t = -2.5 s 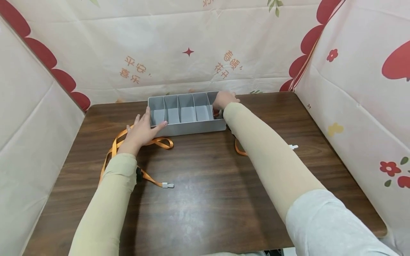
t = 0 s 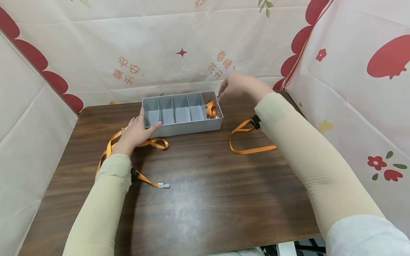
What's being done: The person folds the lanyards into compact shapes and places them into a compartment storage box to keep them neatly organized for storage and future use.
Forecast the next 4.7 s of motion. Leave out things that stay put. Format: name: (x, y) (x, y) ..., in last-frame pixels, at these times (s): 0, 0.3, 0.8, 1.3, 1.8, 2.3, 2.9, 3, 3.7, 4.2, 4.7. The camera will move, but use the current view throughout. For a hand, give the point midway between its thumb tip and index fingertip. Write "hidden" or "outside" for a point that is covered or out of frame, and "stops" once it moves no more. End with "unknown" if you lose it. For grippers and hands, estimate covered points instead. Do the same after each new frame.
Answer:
orange lanyard with white clip: (237, 147) (237, 147) (237, 147) (237, 147) (237, 147) (237, 147) (235, 142) (234, 142) (228, 141) (207, 139) (198, 141)
left hand: (158, 114) (157, 114) (158, 113) (162, 116) (168, 127) (175, 133) (176, 135) (177, 135) (182, 138) (196, 141) (208, 131)
right hand: (225, 100) (227, 110) (226, 125) (227, 130) (230, 138) (237, 146) (238, 153) (237, 152) (235, 152) (215, 147) (208, 134)

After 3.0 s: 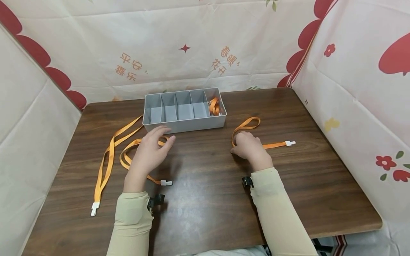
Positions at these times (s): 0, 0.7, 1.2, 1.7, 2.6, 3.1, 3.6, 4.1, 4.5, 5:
orange lanyard with white clip: (238, 141) (232, 140) (212, 139) (203, 141) (199, 134) (200, 131) (200, 133) (198, 131) (201, 130) (201, 126)
left hand: (180, 133) (184, 136) (199, 139) (212, 129) (204, 123) (208, 124) (210, 126) (209, 126) (210, 129) (210, 129)
right hand: (241, 151) (239, 151) (219, 145) (211, 132) (204, 114) (203, 114) (203, 113) (199, 115) (202, 109) (202, 108)

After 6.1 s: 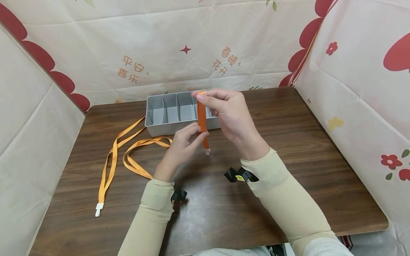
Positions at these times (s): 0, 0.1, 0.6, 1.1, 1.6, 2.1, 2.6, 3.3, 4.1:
orange lanyard with white clip: (203, 121) (203, 122) (203, 118) (203, 116) (202, 112) (199, 109) (205, 105) (202, 128) (203, 121)
left hand: (214, 135) (214, 135) (215, 138) (214, 138) (211, 131) (210, 128) (207, 131) (206, 115) (210, 115)
right hand: (202, 96) (202, 95) (202, 90) (204, 87) (204, 84) (203, 84) (207, 79) (207, 114) (200, 104)

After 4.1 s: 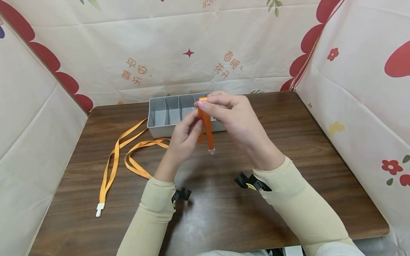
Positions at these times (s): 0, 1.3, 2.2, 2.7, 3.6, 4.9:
orange lanyard with white clip: (206, 123) (205, 121) (206, 113) (203, 103) (204, 105) (206, 107)
left hand: (212, 118) (218, 129) (221, 127) (205, 127) (206, 138) (210, 138)
right hand: (203, 106) (201, 91) (207, 75) (210, 68) (211, 75) (214, 80)

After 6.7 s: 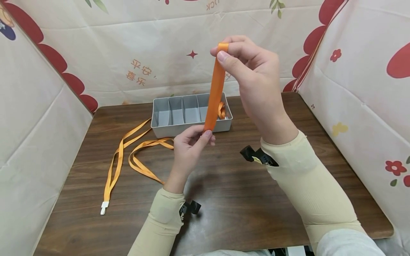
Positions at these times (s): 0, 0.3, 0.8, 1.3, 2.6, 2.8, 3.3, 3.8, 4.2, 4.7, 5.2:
orange lanyard with white clip: (215, 89) (215, 89) (215, 87) (212, 89) (220, 117) (218, 122) (196, 106) (195, 106) stops
left hand: (217, 132) (215, 134) (216, 128) (217, 130) (227, 164) (226, 160) (206, 127) (205, 124) (206, 122) (206, 121) (202, 113)
right hand: (222, 55) (223, 54) (223, 53) (219, 61) (213, 78) (209, 90) (208, 122) (209, 131) (204, 127) stops

